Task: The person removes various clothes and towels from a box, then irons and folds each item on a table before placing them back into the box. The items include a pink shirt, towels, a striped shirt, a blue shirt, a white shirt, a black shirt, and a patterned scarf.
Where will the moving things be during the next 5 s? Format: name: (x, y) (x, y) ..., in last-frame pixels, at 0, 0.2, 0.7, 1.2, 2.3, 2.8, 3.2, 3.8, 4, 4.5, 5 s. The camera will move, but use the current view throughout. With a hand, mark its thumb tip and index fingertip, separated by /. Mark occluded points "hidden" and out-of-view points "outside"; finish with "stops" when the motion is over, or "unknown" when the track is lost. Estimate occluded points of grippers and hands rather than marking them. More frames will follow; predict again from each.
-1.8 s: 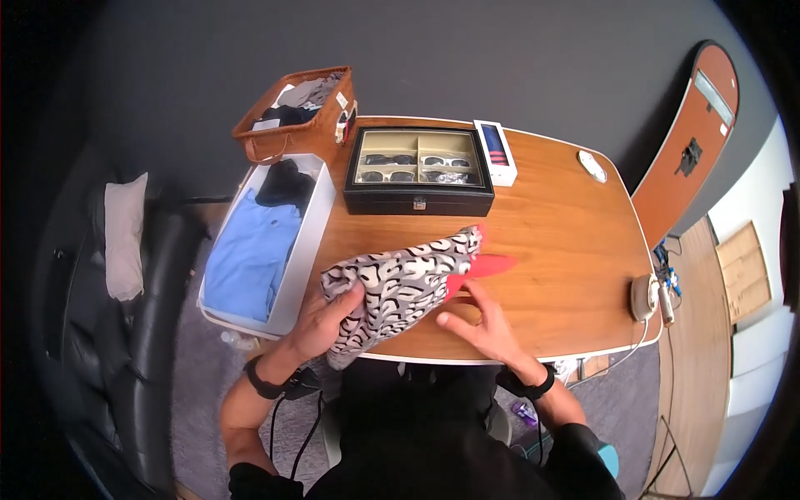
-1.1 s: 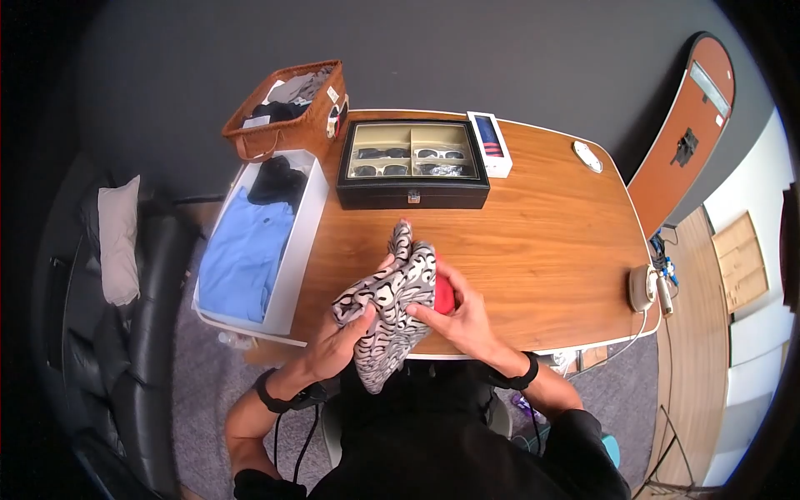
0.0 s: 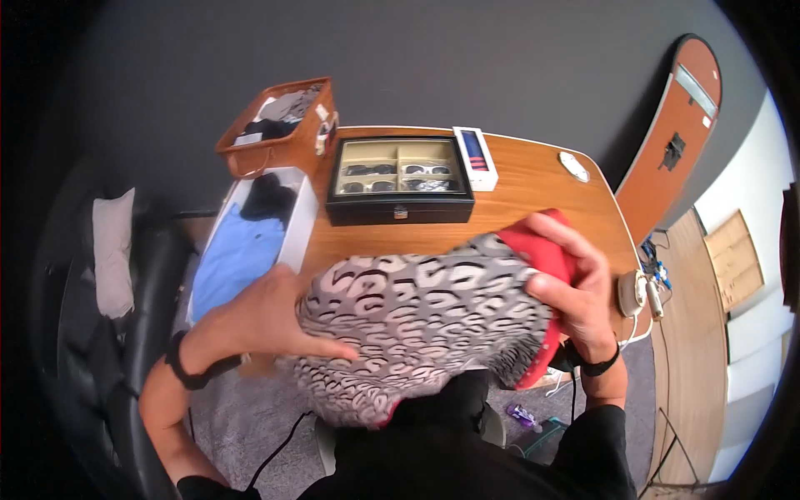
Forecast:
leopard-pattern scarf with red border: (419, 319) (396, 309) (421, 120) (314, 145) stops
blue shirt: (238, 256) (238, 256) (238, 256) (238, 256) (209, 170) (323, 189) (370, 137) (383, 171) stops
black shirt: (269, 200) (269, 200) (269, 200) (269, 200) (269, 200) (269, 200) (269, 200) (269, 200) (269, 200) (263, 212) (235, 202)
left hand: (348, 340)/(344, 289) (321, 304)/(317, 274) (302, 98)/(309, 71) (239, 276)/(226, 242) unknown
right hand: (521, 287)/(514, 222) (492, 248)/(490, 206) (506, 109)/(502, 98) (477, 255)/(474, 241) (383, 216)/(348, 185) (479, 213)/(463, 191) (525, 19)/(508, 9) (512, 232)/(508, 233) (502, 261)/(500, 261) (485, 284)/(480, 279) (434, 288)/(434, 281)

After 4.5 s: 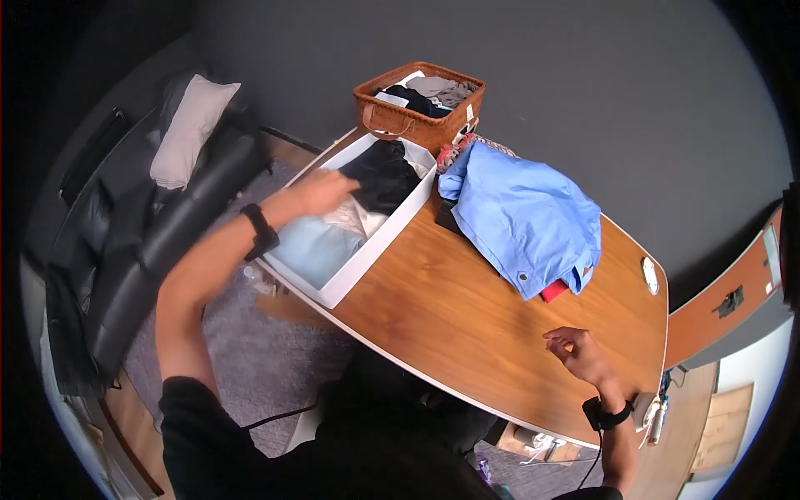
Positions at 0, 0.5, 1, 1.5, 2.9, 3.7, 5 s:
black shirt: (381, 175) (385, 157) (498, 304) (545, 294) (465, 348) stops
cream white shirt: (356, 217) (356, 217) (356, 217) (356, 217) (395, 172) (379, 149) (572, 222)
left hand: (344, 197)/(354, 190) (349, 94)/(354, 95) (462, 242)/(466, 246) (494, 287)/(497, 276) (400, 210)/(415, 195) (351, 110)/(351, 105) (428, 31)/(398, 36)
right hand: (551, 346)/(547, 340) (519, 332)/(519, 324) (544, 304)/(548, 313) (563, 338)/(563, 311) (572, 331)/(572, 320) (527, 355)/(526, 345) (741, 230)/(728, 211)

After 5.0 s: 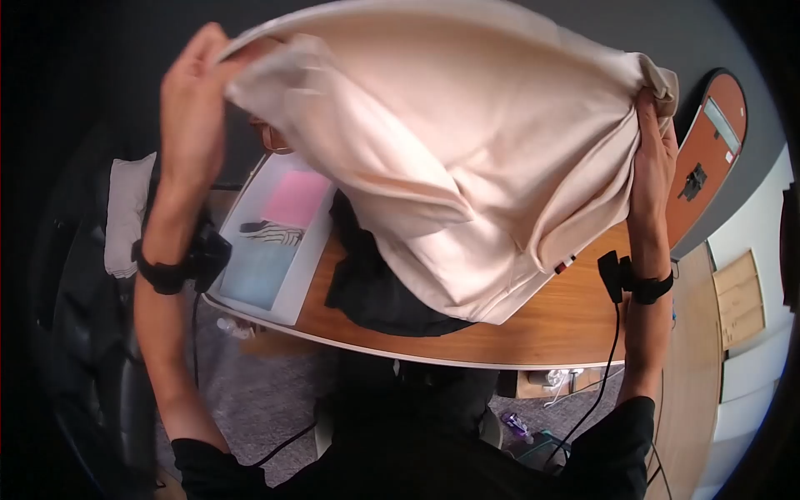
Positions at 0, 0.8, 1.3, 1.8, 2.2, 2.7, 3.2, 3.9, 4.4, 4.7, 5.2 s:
cream white shirt: (456, 156) (451, 120) (498, 264) stops
light blue towel: (256, 271) (256, 271) (256, 271) (259, 278) (240, 217) (397, 283) (418, 305) (424, 338) (439, 184) (415, 182) (415, 182)
black and white striped shirt: (272, 234) (272, 234) (272, 234) (272, 234) (272, 234) (272, 234) (272, 234) (272, 234) (272, 234) (272, 234) (273, 264)
left hand: (246, 55)/(221, 73) outside (305, 253)/(305, 228) (263, 286)/(272, 243) (231, 204)/(229, 186) (374, 291)/(380, 256) (404, 312)/(406, 282) (391, 335)/(387, 340) (363, 192)/(363, 144) (261, 235)/(260, 215) (264, 257)/(251, 223)
right hand: (649, 92)/(629, 81) (671, 53)/(666, 35) (505, 280)/(502, 263) (497, 297)/(489, 293) (495, 304)/(489, 302) (446, 326)/(445, 286) (454, 309)/(465, 293) (454, 315)/(454, 293) (525, 165)/(532, 146) (495, 274)/(495, 253) (465, 314)/(458, 298)

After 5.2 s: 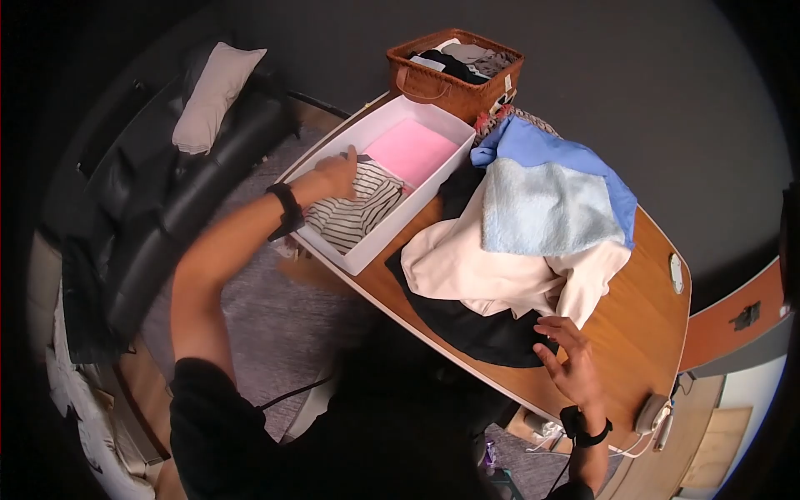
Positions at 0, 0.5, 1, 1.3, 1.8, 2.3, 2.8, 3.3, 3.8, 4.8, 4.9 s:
black and white striped shirt: (356, 204) (387, 42) (479, 352) (515, 314) (549, 250) (470, 285) stops
light pink towel: (410, 150) (410, 150) (410, 150) (410, 150) (410, 150) (410, 150) (418, 151) (421, 150) (429, 117) (625, 201) (569, 244)
left hand: (352, 193)/(352, 154) (337, 32)/(327, 16) (558, 283)/(543, 274) (512, 296)/(488, 275) (584, 176)/(578, 157) (372, 161)/(384, 142) (382, 177)/(401, 158) (383, 178)/(408, 159) (394, 75)/(401, 70) (594, 142)/(613, 141) (501, 237)/(521, 226)
right hand: (537, 348)/(538, 329) (532, 344)/(533, 328) (526, 341)/(543, 314) (598, 352)/(612, 334) (680, 239)/(683, 229) (589, 347)/(591, 344) (563, 351)/(565, 345) (564, 355)/(565, 350) (570, 362)/(570, 359) (574, 375)/(573, 369) (574, 376)/(573, 370)

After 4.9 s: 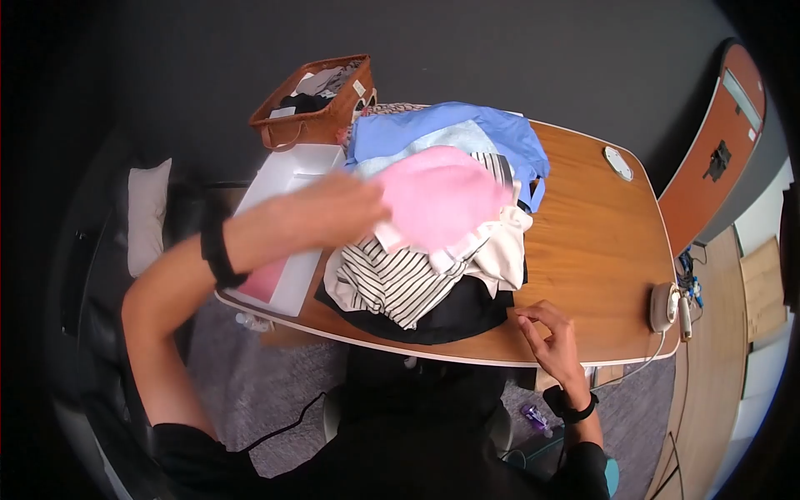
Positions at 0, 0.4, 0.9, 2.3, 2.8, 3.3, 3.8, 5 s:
light pink towel: (440, 200) (401, 244) stops
salmon pink scarf: (262, 279) (262, 279) (273, 259) (410, 119) (469, 113) (460, 230) stops
bright red-pink cloth: hidden hidden hidden (264, 260) (264, 260) (264, 260) (277, 250) (292, 180)
left hand: (364, 230)/(382, 211) (287, 236)/(300, 208) (277, 283)/(264, 222) (389, 82)/(396, 53) outside (338, 182)/(337, 165) (288, 290)/(276, 253) (278, 126)/(280, 136)
right hand: (523, 319)/(520, 313) (510, 314)/(509, 301) (484, 311)/(482, 303) (515, 326)/(512, 317) (508, 324)/(505, 316) (510, 325)/(508, 317) (480, 317)/(476, 312) (498, 325)/(495, 319)

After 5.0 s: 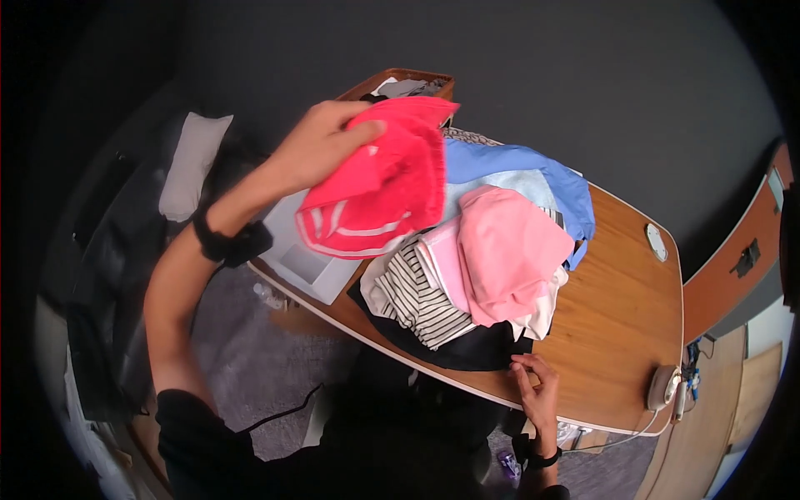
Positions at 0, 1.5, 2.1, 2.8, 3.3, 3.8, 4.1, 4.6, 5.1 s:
bright red-pink cloth: (381, 181) (503, 218) (503, 218) (503, 218) (503, 218) (500, 218) (606, 227) (664, 368) (629, 349)
left hand: (384, 126)/(378, 135) (478, 305)/(501, 290) (408, 372)/(418, 354) (418, 362)/(430, 350) (398, 357)/(412, 346) (375, 354)/(390, 337) (408, 403)/(438, 386) (361, 368)/(378, 366) (272, 310)/(287, 291)
right hand: (516, 365)/(515, 359) (534, 398)/(533, 392) (490, 398)/(489, 388) (497, 377)/(497, 373) (544, 326)/(549, 324) (559, 237)/(553, 223) (699, 214)/(692, 201) (689, 344)/(689, 337) (662, 323)/(661, 311)

